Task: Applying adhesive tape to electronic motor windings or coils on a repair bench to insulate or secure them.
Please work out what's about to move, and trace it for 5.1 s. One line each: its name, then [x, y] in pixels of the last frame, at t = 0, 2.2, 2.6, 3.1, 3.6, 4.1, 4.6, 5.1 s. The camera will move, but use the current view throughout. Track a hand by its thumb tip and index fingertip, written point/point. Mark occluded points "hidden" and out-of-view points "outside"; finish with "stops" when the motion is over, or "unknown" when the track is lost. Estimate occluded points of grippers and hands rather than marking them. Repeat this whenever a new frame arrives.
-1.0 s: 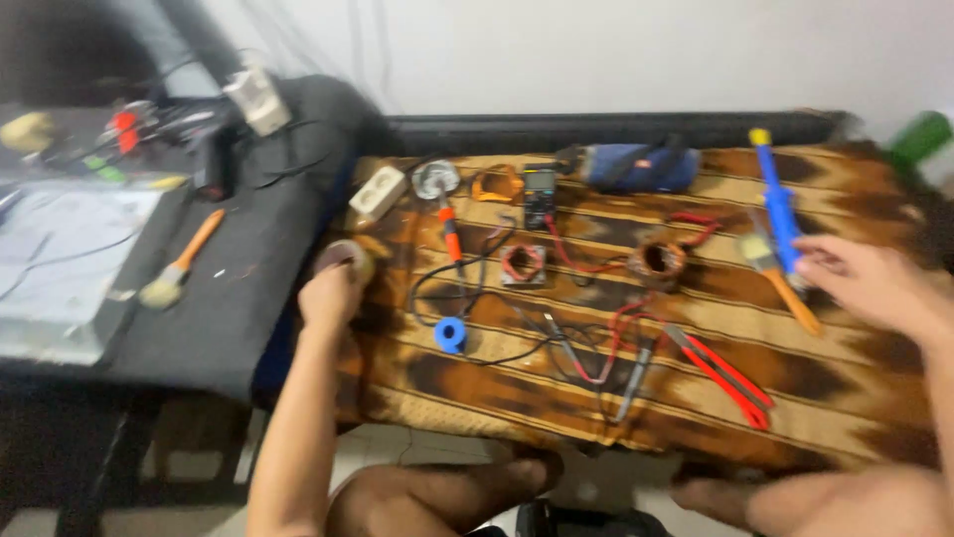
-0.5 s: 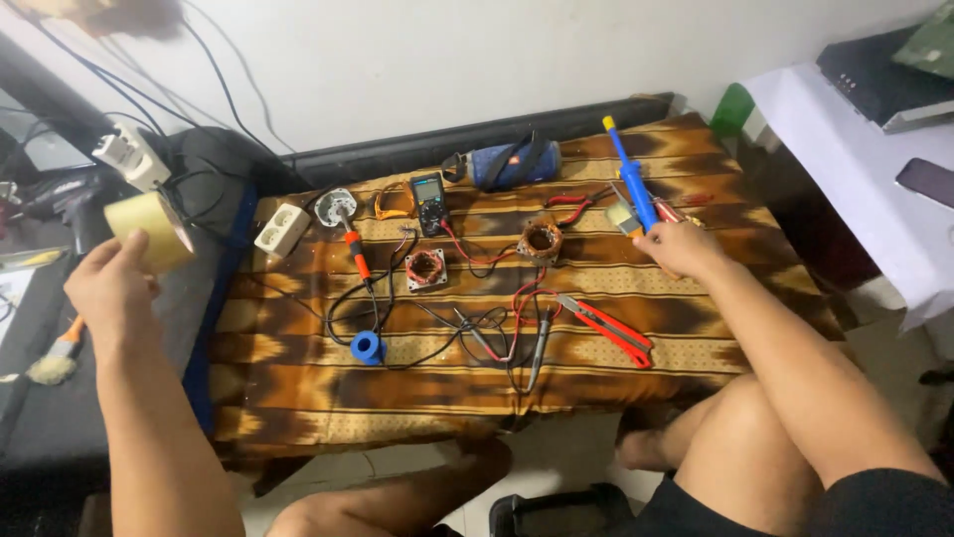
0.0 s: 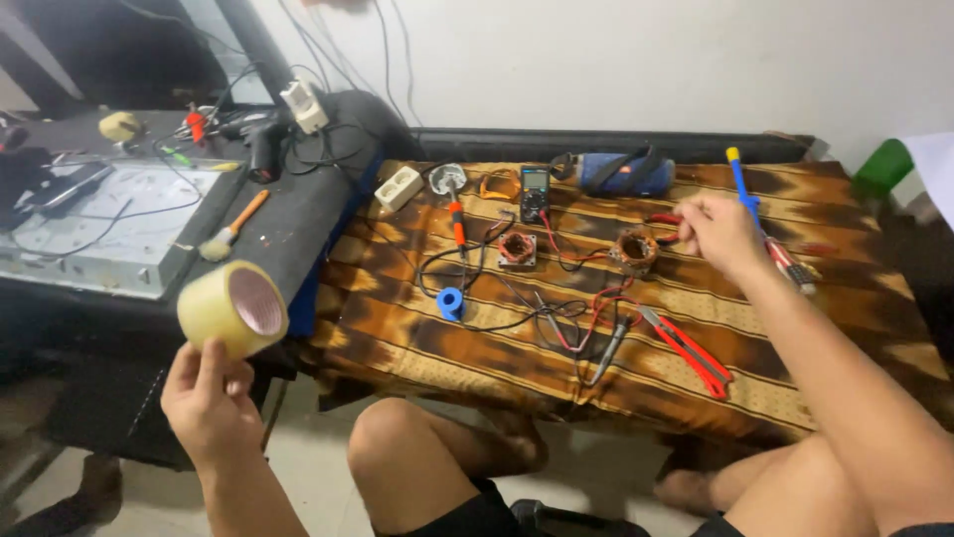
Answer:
roll of clear packing tape: [234, 309] [672, 76] [658, 107] [638, 88] [627, 92] [610, 107] [609, 106] [580, 109]
left hand: [214, 337]/[223, 346] [678, 107]/[665, 65] [650, 99]/[658, 102] [611, 76]/[637, 74] [578, 76]/[615, 98] [552, 46]/[600, 82] [525, 74]/[582, 65] [510, 80]/[564, 68]
right hand: [681, 211]/[671, 219] [766, 127]/[762, 73] [655, 159]/[674, 63] [623, 153]/[680, 46] [617, 144]/[655, 50] [630, 137]/[650, 60] [621, 149]/[651, 93] [604, 159]/[637, 73]

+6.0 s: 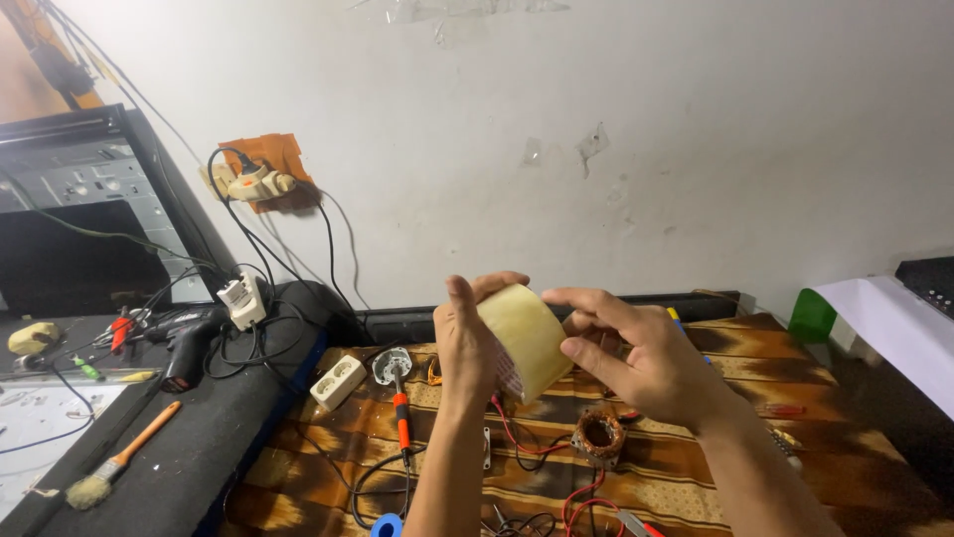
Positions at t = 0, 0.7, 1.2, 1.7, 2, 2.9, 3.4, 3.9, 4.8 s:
roll of clear packing tape: [522, 342] [531, 346] [519, 334] [530, 346] [539, 345] [539, 334] stops
left hand: [439, 279]/[525, 283] [488, 272]/[540, 294] [462, 267]/[524, 288] [464, 274]/[541, 289] [492, 279]/[543, 286] [491, 277]/[532, 280] [489, 280]/[531, 280] [493, 281]/[535, 286] [486, 273]/[531, 283]
right hand: [570, 345]/[546, 295] [567, 328]/[559, 324] [581, 299]/[574, 302] [582, 299]/[566, 293] [574, 325]/[556, 315] [580, 316]/[574, 319] [568, 315]/[562, 311] [572, 318]/[572, 324] [564, 315]/[563, 314]

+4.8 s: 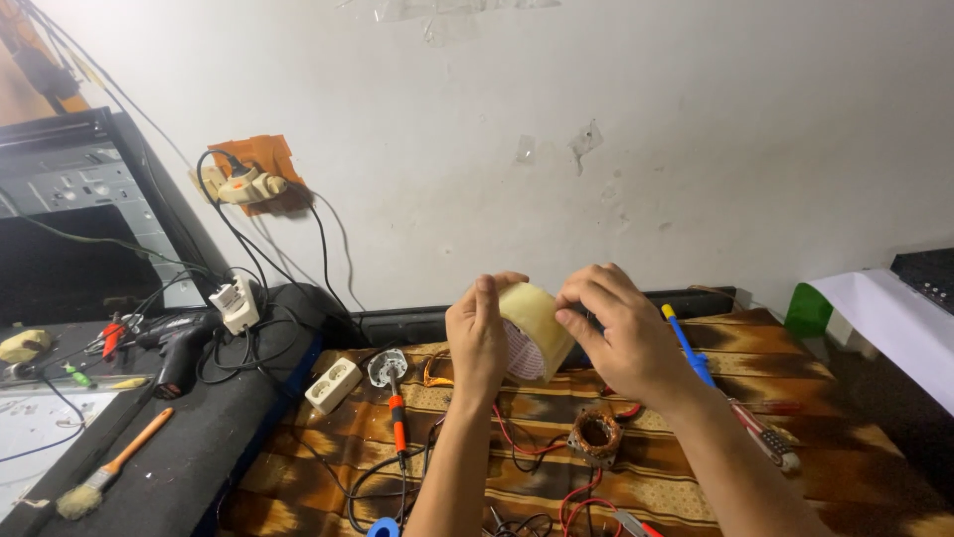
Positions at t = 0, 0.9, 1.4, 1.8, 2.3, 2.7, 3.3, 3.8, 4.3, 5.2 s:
roll of clear packing tape: [532, 331] [530, 335] [538, 339] [534, 350] [565, 354] [572, 351] [578, 372] [564, 386] [592, 427] [550, 480]
left hand: [479, 271]/[525, 281] [474, 269]/[528, 296] [490, 268]/[539, 299] [498, 279]/[537, 325] [545, 298]/[543, 307] [584, 341]/[551, 292] [600, 374]/[589, 326] [581, 376]/[566, 349] [601, 398]/[582, 383] [569, 437]/[570, 441]
right hand: [559, 312]/[557, 311] [547, 326]/[555, 292] [554, 312]/[553, 317] [552, 317]/[548, 325] [589, 287]/[585, 292] [598, 282]/[591, 289] [611, 276]/[604, 281] [591, 292]/[587, 301] [595, 299]/[592, 307] [585, 372]/[588, 374]

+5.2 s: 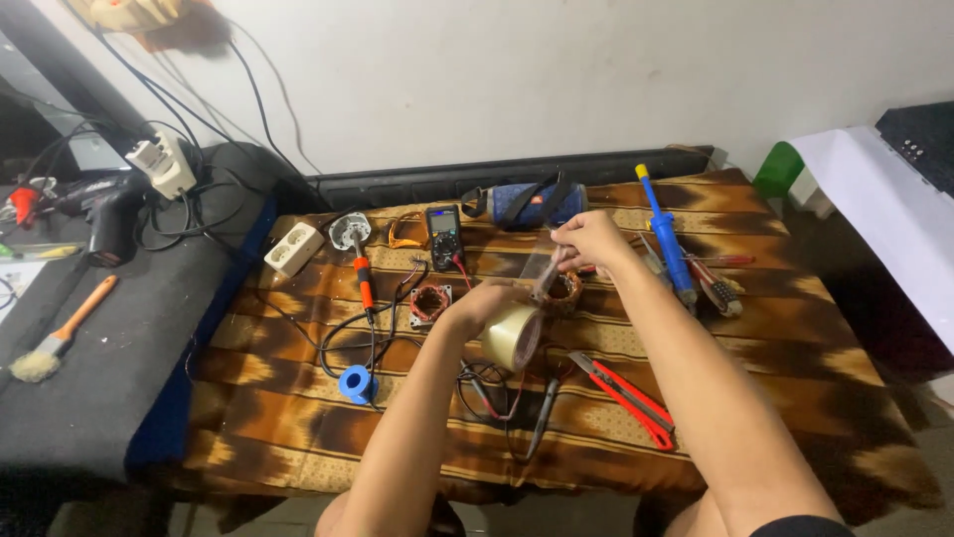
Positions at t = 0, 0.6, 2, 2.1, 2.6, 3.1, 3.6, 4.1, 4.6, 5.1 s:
roll of clear packing tape: [513, 336] [512, 342] [518, 340] [518, 340] [518, 340] [529, 326] [525, 346] [523, 359] [528, 360] [525, 351]
left hand: [534, 297]/[534, 301] [533, 291]/[528, 304] [533, 297]/[530, 308] [536, 295]/[530, 307] [541, 294]/[533, 306] [556, 303]/[530, 310] [548, 313]/[530, 330] [551, 326]/[535, 348] [562, 328]/[524, 280] [562, 303]/[542, 291]
right hand: [554, 235]/[557, 237] [550, 245]/[556, 247] [568, 253]/[569, 253] [560, 242]/[560, 242] [551, 260]/[554, 256] [561, 244]/[562, 242] [577, 234]/[576, 235] [571, 251]/[569, 252] [566, 265]/[563, 267] [568, 262]/[565, 258]

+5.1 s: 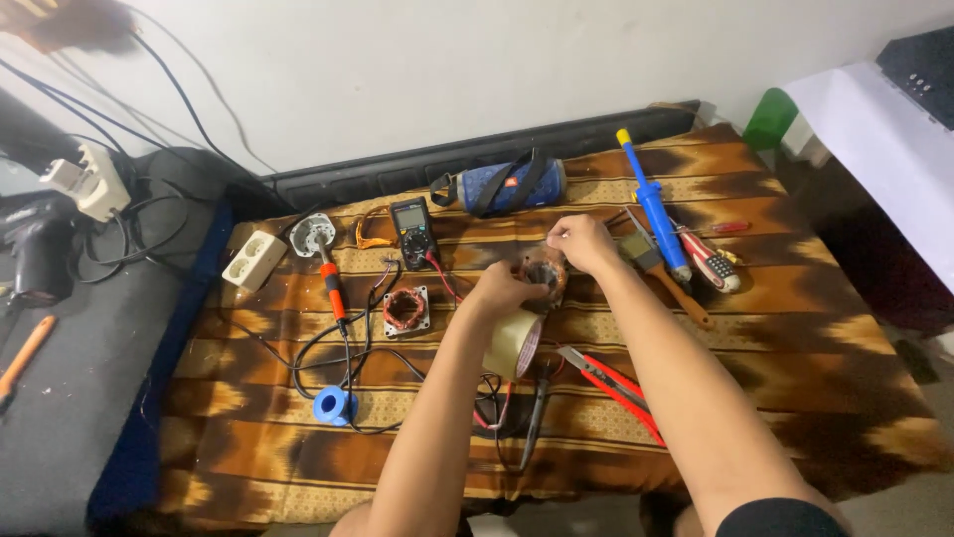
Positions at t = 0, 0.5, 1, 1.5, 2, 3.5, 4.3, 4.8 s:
roll of clear packing tape: [513, 343] [510, 345] [525, 357] [526, 354] [528, 352] [514, 289] [581, 273] [570, 239]
brown copper-wound motor stator: [541, 276] [541, 280] [519, 264] [522, 262] [531, 265] [482, 226] [551, 274] [574, 327]
left hand: [547, 290]/[525, 276] [543, 298]/[520, 270] [514, 286]/[495, 249] [517, 285]/[501, 247] [522, 288]/[506, 242] [468, 201]/[463, 206] [551, 260]/[520, 232] [582, 321]/[550, 285]
right hand: [550, 242]/[547, 238] [551, 238]/[548, 236] [520, 226]/[517, 221] [523, 217]/[520, 217] [518, 234]/[518, 220] [522, 239]/[533, 225] [556, 246]/[540, 225] [591, 200]/[590, 169]

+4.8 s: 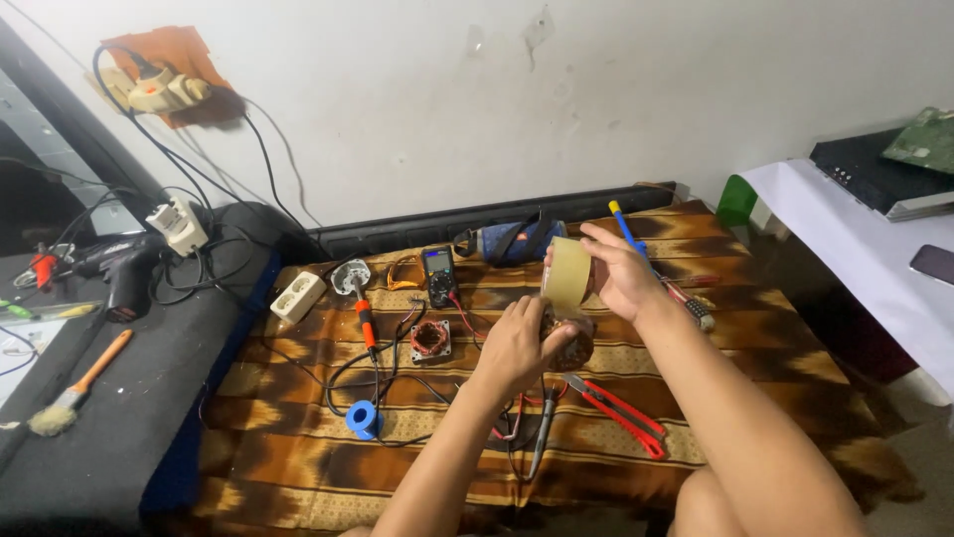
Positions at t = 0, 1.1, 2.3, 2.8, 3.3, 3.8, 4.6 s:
roll of clear packing tape: [565, 274] [579, 269] [577, 298] [544, 338] [530, 341] [543, 342] [557, 317]
brown copper-wound motor stator: [568, 339] [558, 333] [532, 320] [500, 295] [483, 278] [507, 283] [549, 310]
left hand: [574, 332]/[549, 308] [579, 352]/[539, 314] [537, 306]/[531, 300] [474, 266]/[487, 286] [449, 255]/[478, 280] [489, 259]/[501, 279] [549, 291]/[542, 274]
right hand: [580, 243]/[580, 223] [594, 243]/[593, 216] [586, 268]/[576, 243] [542, 324]/[537, 289] [531, 335]/[533, 301] [531, 330]/[533, 286] [561, 291]/[546, 282]

